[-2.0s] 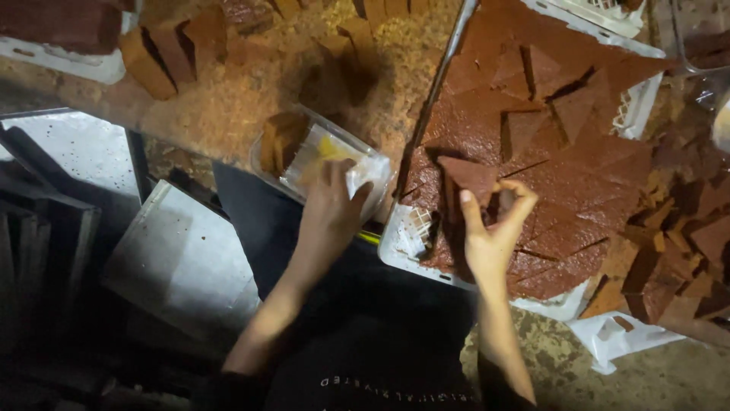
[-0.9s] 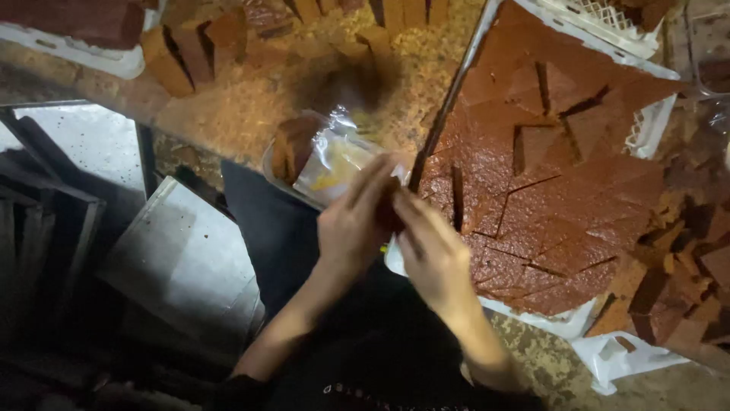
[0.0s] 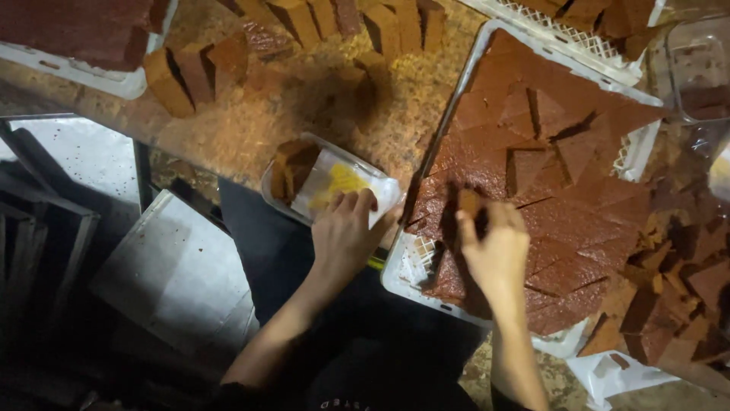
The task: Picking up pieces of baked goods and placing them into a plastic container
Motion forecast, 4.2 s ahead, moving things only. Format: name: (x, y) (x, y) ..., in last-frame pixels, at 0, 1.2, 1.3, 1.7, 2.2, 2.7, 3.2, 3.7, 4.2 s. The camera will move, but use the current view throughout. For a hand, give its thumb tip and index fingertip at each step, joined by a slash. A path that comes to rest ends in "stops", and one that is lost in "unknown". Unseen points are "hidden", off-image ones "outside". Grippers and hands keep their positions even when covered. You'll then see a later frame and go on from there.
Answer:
triangular brown cake slice: (470, 208) (388, 221) (398, 196) hidden hidden hidden hidden hidden hidden
triangular brown cake slice: hidden hidden hidden hidden (439, 198) (525, 189) (505, 201) (377, 215) (387, 204)
clear plastic bag with yellow logo: (348, 191) (360, 190) (403, 209) hidden hidden hidden hidden hidden hidden
clear plastic bag with yellow logo: hidden hidden (339, 196) (344, 195) (336, 178) (338, 180) (340, 180) (354, 160) (390, 182)
left hand: (398, 214)/(369, 214) (387, 222)/(391, 198) (409, 263)/(415, 250) (341, 205)/(337, 213) (365, 223)/(365, 203) (356, 190)/(343, 197) (340, 191)/(351, 186) (366, 203)/(377, 172) (410, 224)/(426, 198)
right hand: (459, 216)/(479, 206) (402, 239)/(401, 218) (420, 231)/(434, 212) (511, 180)/(546, 150) (421, 219)/(441, 220) (497, 203)/(527, 207) (513, 220)/(539, 204) (389, 247)/(385, 228) (408, 249)/(413, 235)

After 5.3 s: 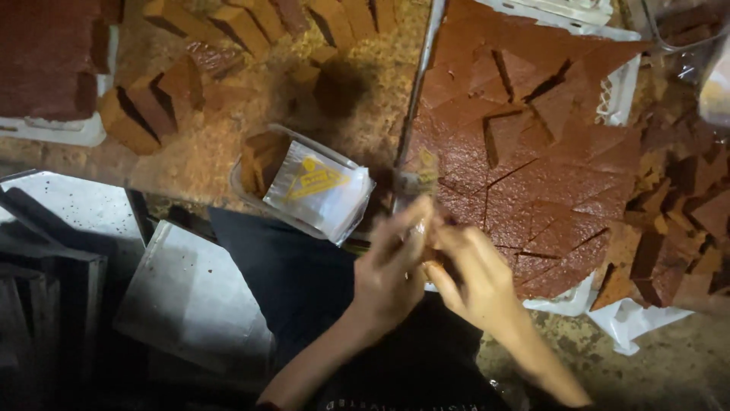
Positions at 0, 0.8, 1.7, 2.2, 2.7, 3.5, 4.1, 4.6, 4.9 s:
triangular brown cake slice: (427, 242) (416, 210) hidden hidden hidden hidden hidden hidden hidden
triangular brown cake slice: (447, 210) (447, 210) (447, 210) (427, 196) (433, 186) (381, 214) (438, 183) hidden hidden
triangular brown cake slice: hidden hidden hidden (433, 143) (433, 143) (433, 143) (436, 136) (438, 130) (486, 126)
clear plastic bag with yellow logo: (319, 188) (319, 188) (318, 176) (318, 174) (316, 174) (329, 172) (427, 188) hidden hidden
left hand: (428, 238)/(437, 222) (441, 254)/(451, 230) (347, 193)/(342, 181) (360, 190)/(331, 213) (331, 192)/(329, 191) (343, 203)/(361, 176) (387, 250)/(392, 234) (353, 184)/(332, 203) (330, 187)/(330, 177)
right hand: (429, 258)/(439, 224) (442, 255)/(453, 219) (508, 184)/(595, 159) (418, 217)/(449, 182) (433, 207)/(443, 182) (411, 234)/(414, 223) (464, 195)/(443, 159) (410, 157)/(432, 144) (488, 132)/(524, 122)

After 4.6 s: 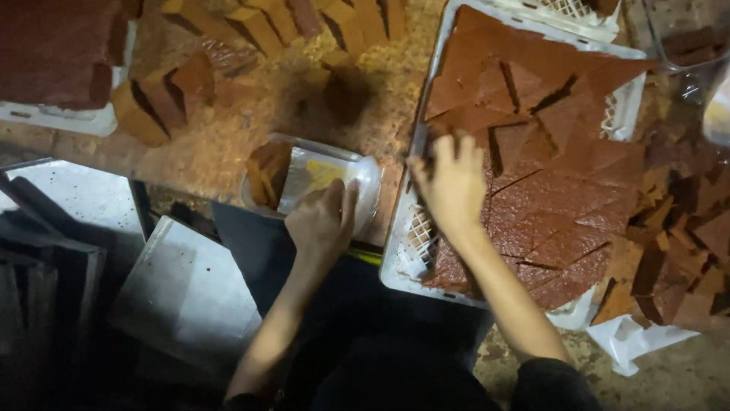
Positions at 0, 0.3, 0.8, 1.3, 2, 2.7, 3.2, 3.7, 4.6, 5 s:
triangular brown cake slice: (443, 143) (491, 141) (384, 213) (432, 203) (434, 208) (417, 217) (465, 132) hidden hidden hidden
triangular brown cake slice: hidden hidden hidden hidden hidden hidden hidden (454, 195) (461, 178) (478, 199)
clear plastic bag with yellow logo: (327, 183) (327, 182) (343, 175) (370, 160) (358, 165) (415, 228) (460, 149) hidden hidden hidden
clear plastic bag with yellow logo: hidden hidden hidden hidden hidden (326, 196) (325, 199) (315, 185) stops
left hand: (358, 192)/(337, 210) (336, 194)/(336, 184) (376, 206)/(380, 174) (380, 213)/(395, 177) (364, 191)/(375, 173) (441, 309)/(463, 285) (317, 201)/(315, 209) (354, 213)/(350, 209) (333, 203)/(322, 197) (335, 202)/(342, 191)
right hand: (415, 168)/(437, 156) (492, 146)/(528, 137) (392, 246)/(389, 222) (457, 223)/(449, 218) (441, 222)/(455, 199) (445, 247)/(449, 212) (491, 173)/(505, 126) (433, 217)/(461, 182) (451, 197)/(467, 175) (462, 206)/(486, 193)

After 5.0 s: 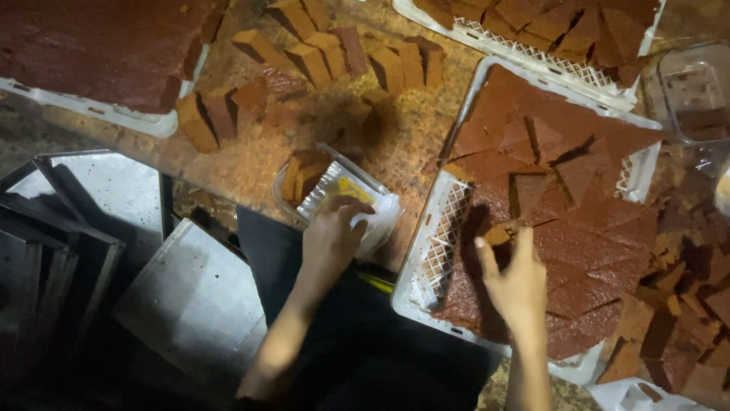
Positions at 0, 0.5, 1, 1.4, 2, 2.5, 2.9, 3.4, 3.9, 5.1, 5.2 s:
triangular brown cake slice: (500, 236) (429, 236) (430, 265) hidden hidden hidden hidden hidden hidden hidden hidden
triangular brown cake slice: hidden hidden hidden hidden (478, 155) (515, 143) (516, 211) (534, 200) (538, 203) (456, 245) (433, 249)
clear plastic bag with yellow logo: (348, 200) (364, 188) (430, 262) hidden hidden hidden hidden hidden hidden hidden hidden
clear plastic bag with yellow logo: hidden hidden (351, 212) (354, 205) (347, 204) (350, 204) (347, 200) (350, 200) (352, 197) (380, 203) (386, 187)
left hand: (363, 222)/(371, 213) (407, 230)/(410, 201) (441, 312)/(455, 285) (346, 208)/(338, 219) (377, 235)/(370, 233) (364, 232)/(358, 219) (372, 226)/(355, 231) (351, 235)/(372, 219) (386, 235)/(402, 215) (396, 218)/(404, 203) (404, 230)/(416, 207)
right hand: (484, 241)/(507, 231) (420, 260)/(440, 239) (468, 267)/(450, 234) (423, 174)/(433, 141) (444, 163)/(470, 149) (503, 160)/(518, 161) (496, 223)/(512, 231) (552, 212)/(568, 205) (548, 224)/(566, 216) (482, 279)/(485, 272) (456, 284)/(459, 277)

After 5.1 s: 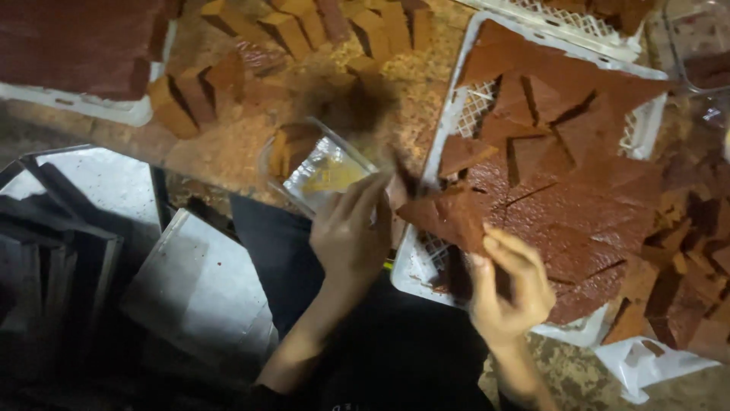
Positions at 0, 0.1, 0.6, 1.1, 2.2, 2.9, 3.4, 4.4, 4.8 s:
triangular brown cake slice: (449, 217) (426, 223) (435, 217) (425, 218) hidden hidden hidden hidden hidden
triangular brown cake slice: (463, 154) (463, 154) (463, 154) (463, 154) (462, 149) (383, 208) (406, 242) hidden hidden
triangular brown cake slice: (470, 206) (470, 206) (470, 206) (470, 206) (470, 206) (470, 206) (470, 206) (410, 205) (398, 188)
clear plastic bag with yellow logo: (365, 177) (371, 159) (376, 177) (391, 167) hidden hidden hidden hidden hidden
clear plastic bag with yellow logo: hidden hidden hidden (331, 185) (337, 182) (348, 176) (410, 239) hidden hidden
clear plastic bag with yellow logo: hidden hidden hidden hidden hidden hidden (338, 191) (341, 183) (406, 212)
left hand: (385, 192)/(392, 176) (394, 204)/(405, 179) (391, 195)/(399, 180) (404, 216)/(422, 173) (369, 195)/(352, 208) (368, 211)/(378, 179) (421, 283)/(442, 261) (358, 208)/(365, 195) (409, 262)/(424, 246)
right hand: (477, 250)/(480, 242) (451, 257)/(453, 250) (463, 239)/(465, 232) (438, 249)/(436, 244) (454, 180)/(448, 158) (409, 225)/(403, 222) (461, 242)/(423, 203) (422, 224)/(434, 211) (417, 215)/(428, 197)

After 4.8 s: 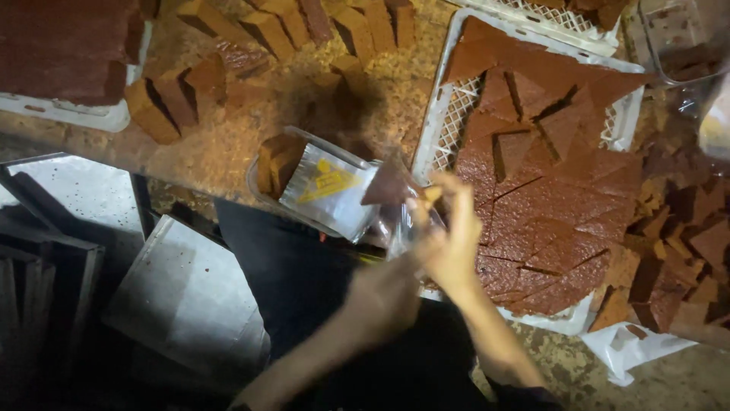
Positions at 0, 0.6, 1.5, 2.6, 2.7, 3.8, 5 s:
triangular brown cake slice: (512, 150) (529, 147) (462, 176) (394, 206) (417, 246) hidden hidden
triangular brown cake slice: (559, 130) (559, 130) (559, 130) (559, 130) (559, 130) (507, 192) (406, 222)
clear plastic bag with yellow logo: (327, 191) (336, 187) (335, 186) (399, 221) (416, 248) hidden hidden
left hand: (403, 261)/(418, 244) (378, 204)/(356, 213) (373, 204)/(357, 211) (417, 283)/(432, 266) (404, 285)/(418, 263) (363, 215)/(349, 213) (363, 217)/(372, 195)
right hand: (410, 214)/(420, 196) (516, 125)/(560, 109) (486, 192)/(479, 179) (437, 236)/(418, 194) (438, 236)/(407, 201) (472, 186)/(510, 155) (424, 243)/(443, 216)

